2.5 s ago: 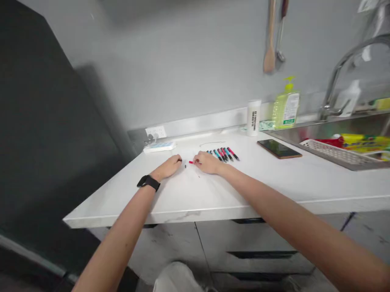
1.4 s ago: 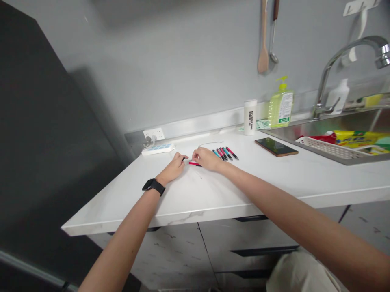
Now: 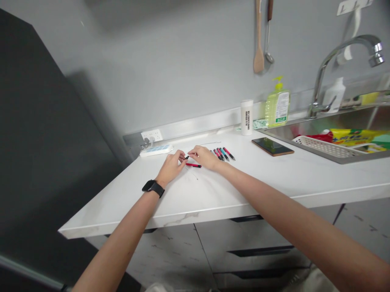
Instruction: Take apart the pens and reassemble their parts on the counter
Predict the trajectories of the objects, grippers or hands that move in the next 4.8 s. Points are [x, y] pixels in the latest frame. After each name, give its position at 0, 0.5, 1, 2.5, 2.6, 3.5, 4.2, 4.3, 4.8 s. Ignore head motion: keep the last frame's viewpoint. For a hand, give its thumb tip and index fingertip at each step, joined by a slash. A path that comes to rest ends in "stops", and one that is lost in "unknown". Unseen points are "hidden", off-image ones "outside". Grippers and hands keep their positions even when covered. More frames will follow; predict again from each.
red pen barrel: [194, 165] [191, 164] [194, 158] [191, 155] [190, 155] [192, 159] [196, 158] [194, 159] [193, 163]
black pen grip section: [185, 158] [176, 166] hidden [175, 172] [175, 172] [175, 172] [176, 168] [176, 169] [179, 167]
left hand: [186, 160]/[185, 158] [178, 167]/[178, 163] [179, 163]/[180, 163] [180, 155]/[180, 156] [181, 155]/[180, 156] [184, 155]/[186, 156] [179, 170]/[177, 165] [177, 171]/[178, 166] [183, 166]/[183, 165]
right hand: [190, 156]/[187, 155] [197, 166]/[193, 165] [199, 165]/[193, 164] [191, 161]/[188, 162] [191, 162]/[187, 163] [189, 162]/[184, 163] [194, 159]/[192, 155] [194, 163]/[193, 159] [190, 172]/[194, 171]

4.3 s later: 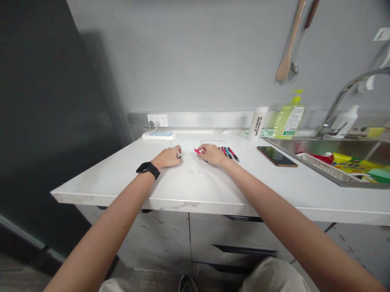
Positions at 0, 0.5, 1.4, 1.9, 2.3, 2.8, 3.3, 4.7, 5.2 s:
red pen barrel: [199, 152] [196, 155] [197, 157] [195, 160] [193, 162] [201, 160] [201, 160] [199, 146] [201, 145]
black pen grip section: [180, 157] [184, 156] [183, 155] [182, 154] [181, 154] [185, 155] [186, 155] [181, 150] [185, 151]
thin white pen refill: hidden hidden [187, 167] [187, 167] [187, 167] [199, 136] [197, 142] [187, 149] [191, 149]
left hand: [179, 160]/[180, 156] [187, 157]/[187, 156] [184, 157]/[184, 157] [183, 155]/[184, 155] [183, 155]/[183, 156] [187, 157]/[186, 157] [187, 157]/[186, 158] [181, 153]/[181, 152] [188, 155]/[185, 154]
right hand: [198, 155]/[197, 152] [193, 164]/[196, 164] [192, 158]/[193, 159] [194, 164]/[192, 165] [193, 166]/[192, 168] [197, 139]/[194, 138] [194, 144]/[196, 139] [203, 146]/[197, 146] [207, 146]/[202, 143]

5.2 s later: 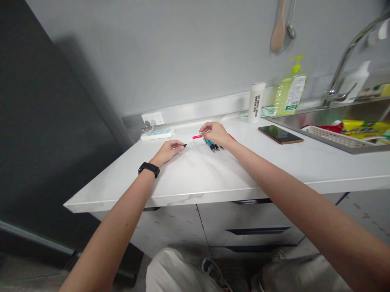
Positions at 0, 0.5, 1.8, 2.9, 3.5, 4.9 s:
black pen grip section: [183, 145] [190, 147] stops
left hand: [187, 148]/[185, 147] [191, 154]/[192, 148] [191, 152]/[188, 148] [191, 154]/[187, 149] [190, 156]/[188, 150] [191, 152]/[185, 148]
right hand: [204, 136]/[200, 134] [200, 134]/[204, 129] [199, 131]/[199, 124] [196, 134]/[197, 128] [189, 134]/[196, 131] [193, 136]/[198, 133]

